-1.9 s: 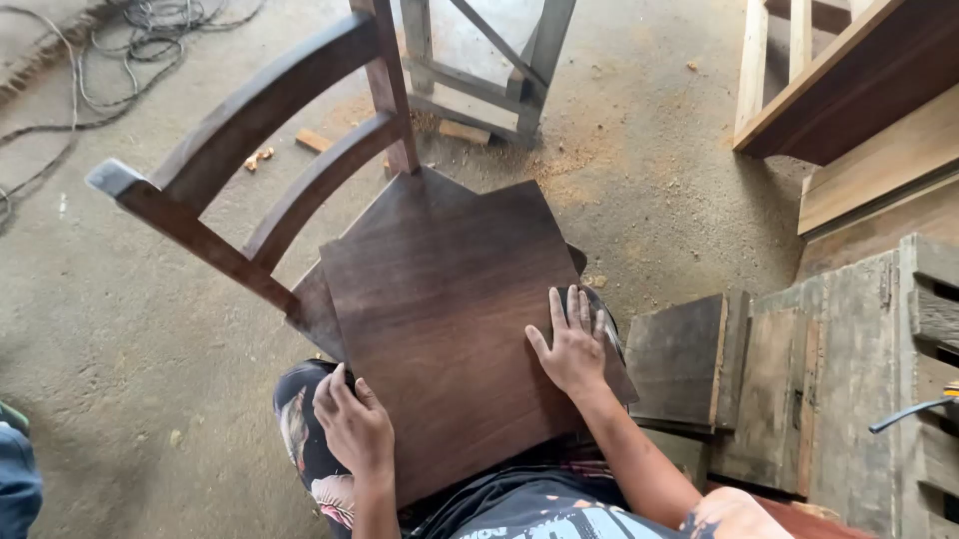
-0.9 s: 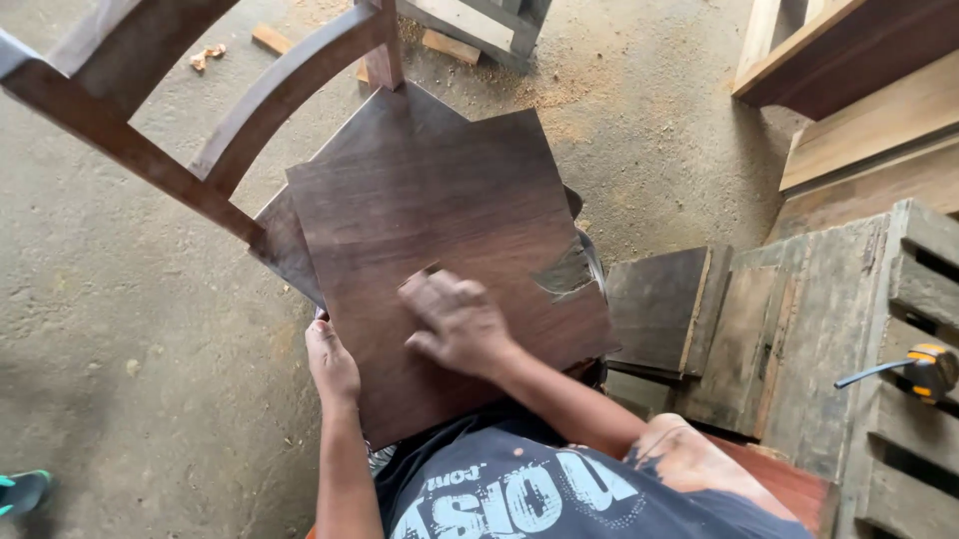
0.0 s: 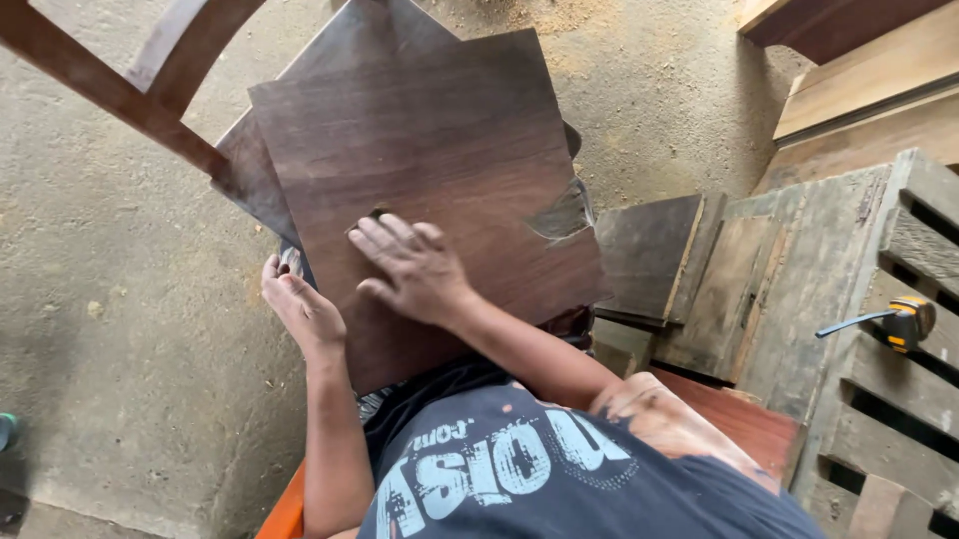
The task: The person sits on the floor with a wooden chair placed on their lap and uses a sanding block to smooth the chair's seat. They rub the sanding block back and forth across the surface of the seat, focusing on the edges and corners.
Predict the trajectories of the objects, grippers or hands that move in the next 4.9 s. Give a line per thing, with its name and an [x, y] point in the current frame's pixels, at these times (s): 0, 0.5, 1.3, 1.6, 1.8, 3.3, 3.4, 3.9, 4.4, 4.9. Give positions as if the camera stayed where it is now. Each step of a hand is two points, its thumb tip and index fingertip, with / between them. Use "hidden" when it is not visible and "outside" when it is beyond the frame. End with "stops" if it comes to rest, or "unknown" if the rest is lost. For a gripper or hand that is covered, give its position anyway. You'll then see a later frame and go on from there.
square dark wooden seat panel: [427, 207] [431, 205] [430, 203] [430, 207] [428, 208] [461, 222] [461, 223] [456, 223] [461, 233] [453, 219]
small black sanding block: [381, 226] [321, 235] [529, 153] [439, 185] [493, 157] [334, 171] [357, 156] [408, 179] [542, 142] [524, 157]
left hand: [282, 277]/[273, 255] [268, 283]/[260, 258] [285, 282]/[270, 254] [296, 274]/[286, 255] [324, 269]/[293, 262] [420, 176]/[342, 140] [437, 171]/[365, 127] [345, 214]/[282, 216] [344, 240]/[291, 240] [343, 242]/[293, 240]
right hand: [356, 287]/[352, 236] [316, 296]/[302, 261] [491, 171]/[510, 136] [410, 229]/[414, 186] [459, 178]/[472, 158] [522, 176]/[538, 136] [507, 184]/[505, 156] [388, 210]/[393, 154] [509, 157]/[544, 119] [479, 173]/[523, 132]

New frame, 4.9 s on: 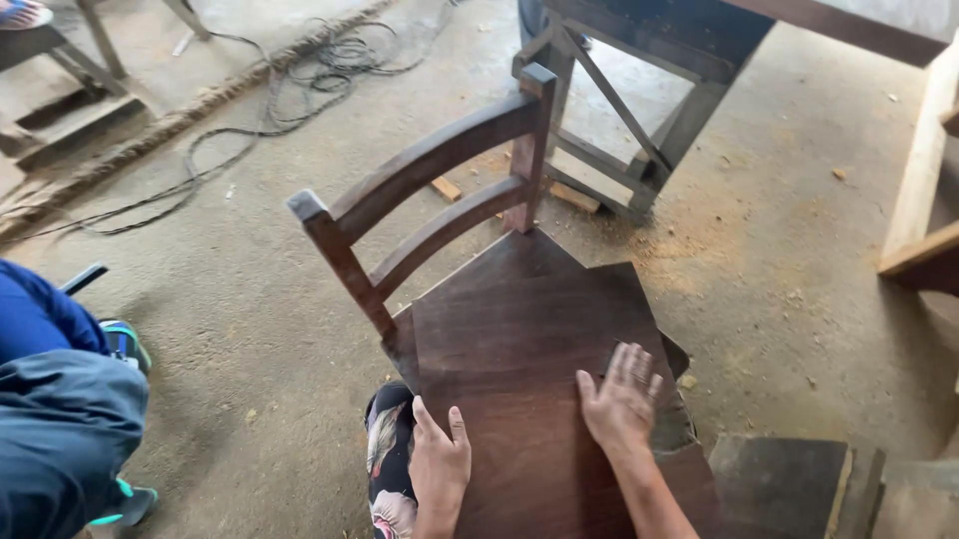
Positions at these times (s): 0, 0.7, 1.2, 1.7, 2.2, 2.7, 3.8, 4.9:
small black sanding block: [626, 368] [609, 357] [507, 369] [504, 384] [654, 361] [528, 313] [521, 358] [629, 326]
left hand: [453, 410]/[415, 399] [459, 410]/[414, 398] [447, 410]/[412, 393] [441, 413]/[401, 395] [434, 410]/[405, 393] [434, 413]/[409, 390] [438, 412]/[418, 393] [430, 408]/[411, 390]
right hand: [582, 374]/[627, 346] [577, 365]/[600, 334] [488, 414]/[494, 368] [473, 432]/[491, 380] [609, 370]/[651, 343] [483, 343]/[515, 300] [508, 384]/[511, 339] [578, 316]/[622, 297]

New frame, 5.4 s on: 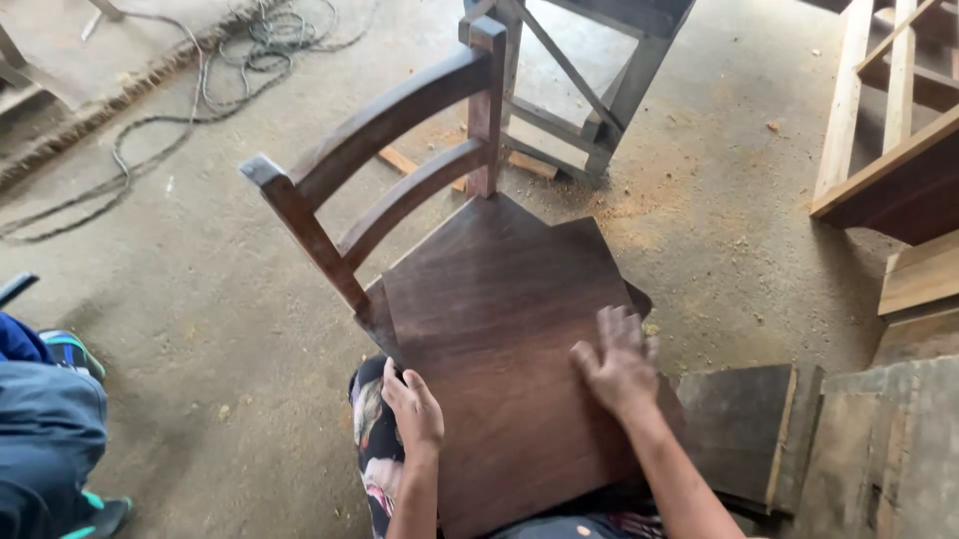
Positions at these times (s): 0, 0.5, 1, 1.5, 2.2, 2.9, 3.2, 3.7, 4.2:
square dark wooden seat panel: [524, 371] [527, 371] [519, 359] [520, 356] [507, 352] [511, 352] stops
small black sanding block: [619, 326] [602, 320] [608, 303] [622, 306] [566, 338] [450, 338] [451, 350] [508, 339] [416, 338]
left hand: [405, 372]/[389, 358] [399, 371]/[390, 358] [386, 378]/[395, 356] [425, 368]/[398, 349] [632, 388]/[594, 327] [545, 326]/[471, 301] [533, 361]/[467, 326] [590, 378]/[528, 322] [526, 345]/[455, 313]
right hand: [575, 346]/[602, 309] [565, 333]/[585, 300] [569, 306]/[594, 279] [593, 313]/[612, 286] [690, 354]/[693, 336] [675, 347]/[679, 330] [676, 345]/[679, 329] [682, 346]/[682, 328] [667, 345]/[666, 330]

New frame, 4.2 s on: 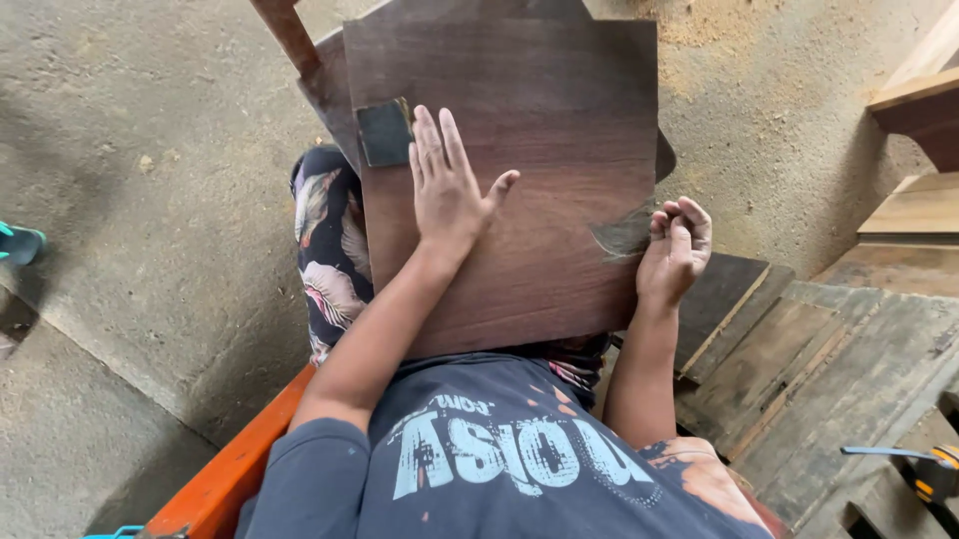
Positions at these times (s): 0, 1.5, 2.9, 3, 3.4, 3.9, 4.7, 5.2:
square dark wooden seat panel: [503, 183] [507, 209] [493, 206] [491, 206] [503, 226] stops
small black sanding block: [385, 133] [629, 150] [460, 149] [573, 116] [477, 122] [539, 157] [561, 65] [521, 51]
left hand: [522, 178]/[442, 113] [353, 188]/[354, 171] [316, 115]/[318, 76] [315, 114]/[315, 78] [320, 103]/[335, 86] [321, 93]/[336, 81] [330, 96]/[339, 86] [330, 99]/[342, 86]
right hand: [679, 219]/[686, 202] [568, 144]/[624, 125] [419, 198]/[434, 139] [507, 141]/[552, 98] [432, 162]/[454, 98] [486, 209]/[519, 149] [503, 75]/[544, 45] [471, 94]/[497, 43]

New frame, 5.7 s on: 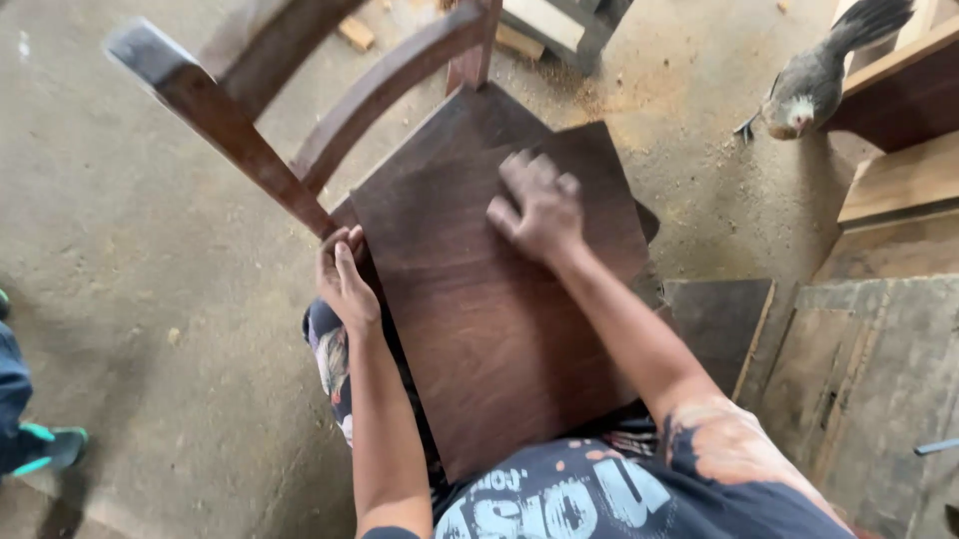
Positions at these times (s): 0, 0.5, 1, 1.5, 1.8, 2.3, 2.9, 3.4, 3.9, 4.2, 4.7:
square dark wooden seat panel: [506, 296] [509, 290] [510, 285] [525, 292] [523, 294] [528, 288] [528, 288] [533, 287] [519, 292] [528, 299] [519, 299]
small black sanding block: [526, 169] [370, 184] [368, 208] [380, 227] [405, 340] [435, 411] [578, 210] [619, 259] [567, 262] [612, 178] [635, 163]
left hand: [339, 244]/[349, 230] [319, 261]/[306, 254] [337, 286]/[317, 275] [463, 437]/[417, 396] [364, 460]/[357, 436] [329, 473]/[340, 445] [394, 406]/[401, 391] [487, 296]/[445, 258] [427, 279]/[370, 269] [427, 281]/[371, 274] [433, 273]/[383, 276]
right hand: [493, 205]/[504, 165] [343, 240]/[347, 190] [384, 241]/[354, 228] [393, 259]/[364, 248] [425, 377]/[399, 370] [432, 444]/[427, 428] [573, 227]/[568, 208] [581, 285]/[597, 251] [545, 289]/[558, 245] [570, 200]/[610, 160] [633, 161]/[636, 152]

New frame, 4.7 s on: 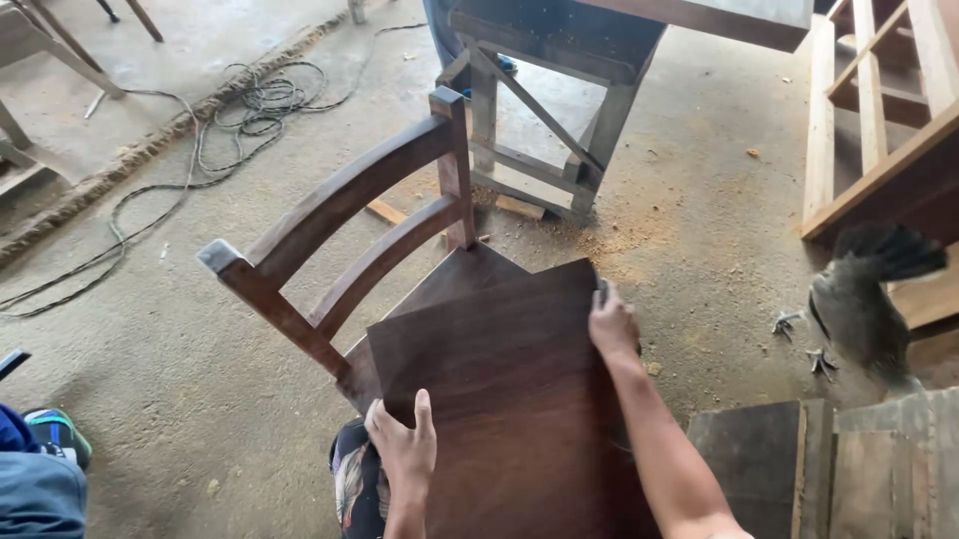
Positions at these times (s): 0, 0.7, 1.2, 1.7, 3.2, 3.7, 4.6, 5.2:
square dark wooden seat panel: [506, 419] [605, 339] [565, 418] [526, 410] [482, 387] [477, 382] [467, 383] [471, 367]
small black sanding block: [602, 292] [930, 271] [763, 390] [692, 424] [523, 526] outside [489, 521] [369, 428]
left hand: [419, 393]/[382, 401] [274, 496]/[286, 417] unknown
right hand: [598, 290]/[603, 283] [914, 261]/[918, 226] [730, 349]/[729, 312] [666, 426]/[655, 397] [515, 520]/[498, 504] outside outside/[482, 528] [362, 495]/[354, 437]

